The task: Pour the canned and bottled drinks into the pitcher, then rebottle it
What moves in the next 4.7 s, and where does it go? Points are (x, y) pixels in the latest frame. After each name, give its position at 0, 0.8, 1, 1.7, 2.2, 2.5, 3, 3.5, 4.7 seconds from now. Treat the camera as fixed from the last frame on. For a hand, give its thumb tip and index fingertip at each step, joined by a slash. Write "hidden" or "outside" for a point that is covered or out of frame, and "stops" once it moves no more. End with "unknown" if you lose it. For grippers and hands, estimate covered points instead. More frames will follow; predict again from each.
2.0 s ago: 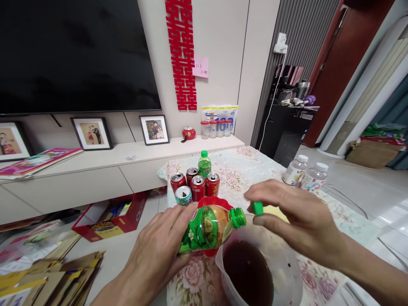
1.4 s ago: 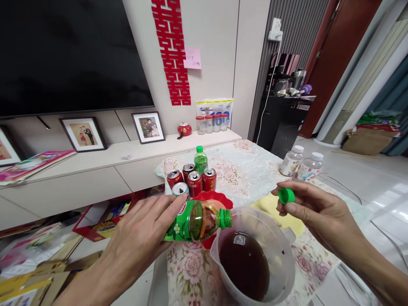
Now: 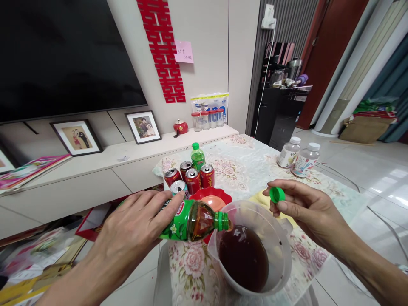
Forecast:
green-labelled tea bottle: (178, 219) (177, 218) (177, 218) (176, 217) (175, 215) (175, 216) (174, 215) (173, 213) (165, 210)
left hand: (156, 210)/(182, 196) (151, 210)/(182, 195) (151, 209)/(181, 195) (152, 208)/(182, 194) (152, 207)/(183, 193) (151, 207)/(184, 193) (151, 206)/(185, 193) (150, 205)/(182, 193) (157, 207)/(193, 196)
right hand: (276, 204)/(271, 187) (275, 203)/(270, 187) (274, 203)/(270, 186) (273, 202)/(269, 187) (273, 204)/(269, 187) (273, 204)/(269, 187) (272, 204)/(268, 186) (273, 205)/(267, 188) (269, 206)/(263, 188)

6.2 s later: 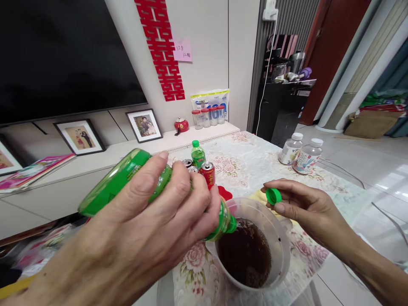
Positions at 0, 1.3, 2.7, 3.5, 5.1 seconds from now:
green-labelled tea bottle: (163, 194) (204, 198) (210, 198) (212, 198) (209, 153)
green bottle cap: (273, 196) (240, 187) (213, 176) (214, 177) (208, 139)
left hand: (175, 218)/(213, 204) (181, 211)/(201, 182) (198, 213)/(203, 191) (201, 211)/(201, 187) unknown
right hand: (270, 205)/(266, 188) (240, 193)/(236, 183) (212, 183)/(208, 173) (208, 186)/(211, 179) (269, 135)/(273, 130)

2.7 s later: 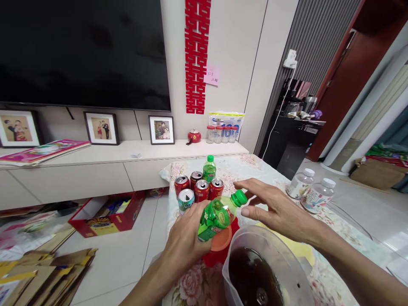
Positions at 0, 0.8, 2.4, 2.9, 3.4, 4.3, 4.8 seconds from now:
green-labelled tea bottle: (215, 218) (217, 217) (222, 170) stops
green bottle cap: (241, 197) (238, 197) (223, 157) stops
clear bottle with pink grapefruit label: (318, 196) (318, 196) (318, 196) (313, 197) (271, 183) (217, 222) (208, 227)
white cap of the grapefruit-label bottle: (329, 182) (329, 182) (329, 182) (312, 177) (292, 170) (240, 200) (240, 205)
right hand: (238, 204)/(231, 192) (230, 206)/(231, 199) (283, 165)/(286, 161) (312, 181)/(320, 184) (279, 170)/(282, 170) (236, 196)/(245, 203) (243, 213)/(224, 209)

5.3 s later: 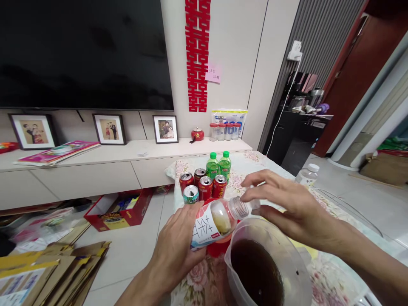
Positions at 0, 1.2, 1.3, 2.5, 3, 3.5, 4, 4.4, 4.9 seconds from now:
clear bottle with pink grapefruit label: (212, 223) (200, 225) (200, 225) (201, 223) (202, 223) (204, 223) (207, 222) (208, 222) (210, 220)
white cap of the grapefruit-label bottle: (254, 205) (296, 215) (295, 215) (294, 218) stops
left hand: (197, 236)/(206, 205) (190, 220)/(200, 202) (189, 219)/(201, 202) (182, 211)/(204, 202) (177, 211)/(208, 202) (181, 208)/(209, 204) (181, 204)/(210, 201) (179, 204)/(212, 201) (177, 204)/(218, 200)
right hand: (256, 205)/(243, 201) (297, 217)/(290, 205) (297, 217)/(289, 205) (294, 220)/(288, 206) (293, 220)/(287, 206) (294, 221)/(287, 206) (297, 223)/(289, 207) stops

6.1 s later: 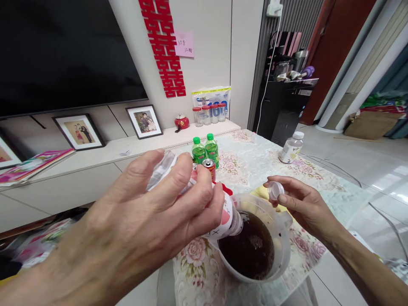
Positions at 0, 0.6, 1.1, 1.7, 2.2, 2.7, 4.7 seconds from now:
clear bottle with pink grapefruit label: (194, 196) (195, 200) (205, 209) (210, 193) (209, 189) (209, 190) (218, 160)
white cap of the grapefruit-label bottle: (275, 190) (273, 191) (274, 190) (252, 184) (237, 176) (228, 174) (220, 148)
clear bottle with white and yellow label: (291, 148) (291, 148) (291, 148) (291, 148) (291, 148) (291, 148) (287, 157)
left hand: (177, 205)/(209, 201) (175, 199)/(210, 193) (174, 195)/(206, 183) (189, 203)/(208, 186) (199, 201)/(207, 180) (200, 205)/(205, 186) unknown
right hand: (277, 196)/(272, 180) (274, 194)/(269, 179) (275, 194)/(268, 179) (247, 195)/(241, 174) (232, 178)/(241, 183) (224, 183)/(219, 174) (287, 144)/(290, 146)

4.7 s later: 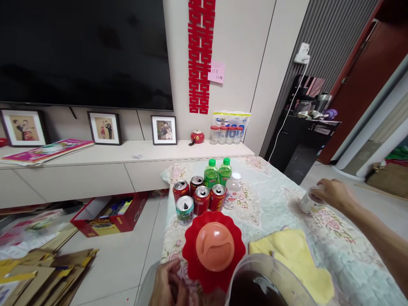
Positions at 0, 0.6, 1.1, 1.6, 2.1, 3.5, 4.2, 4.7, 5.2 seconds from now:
clear bottle with white and yellow label: (309, 201) (223, 227) (192, 260) (196, 268) (197, 274) (206, 284) (215, 291) (222, 296) outside
white cap of the yellow-label bottle: hidden (249, 203) (203, 243) (215, 275) hidden (347, 278) (349, 285) (352, 292) (358, 299)
right hand: (313, 188)/(316, 190) (234, 196)/(239, 193) (198, 231)/(221, 234) (214, 260)/(217, 251) (256, 262)/(238, 230) (327, 276)/(316, 239) (327, 285)/(313, 242) (325, 290)/(312, 247) (329, 294)/(317, 250)

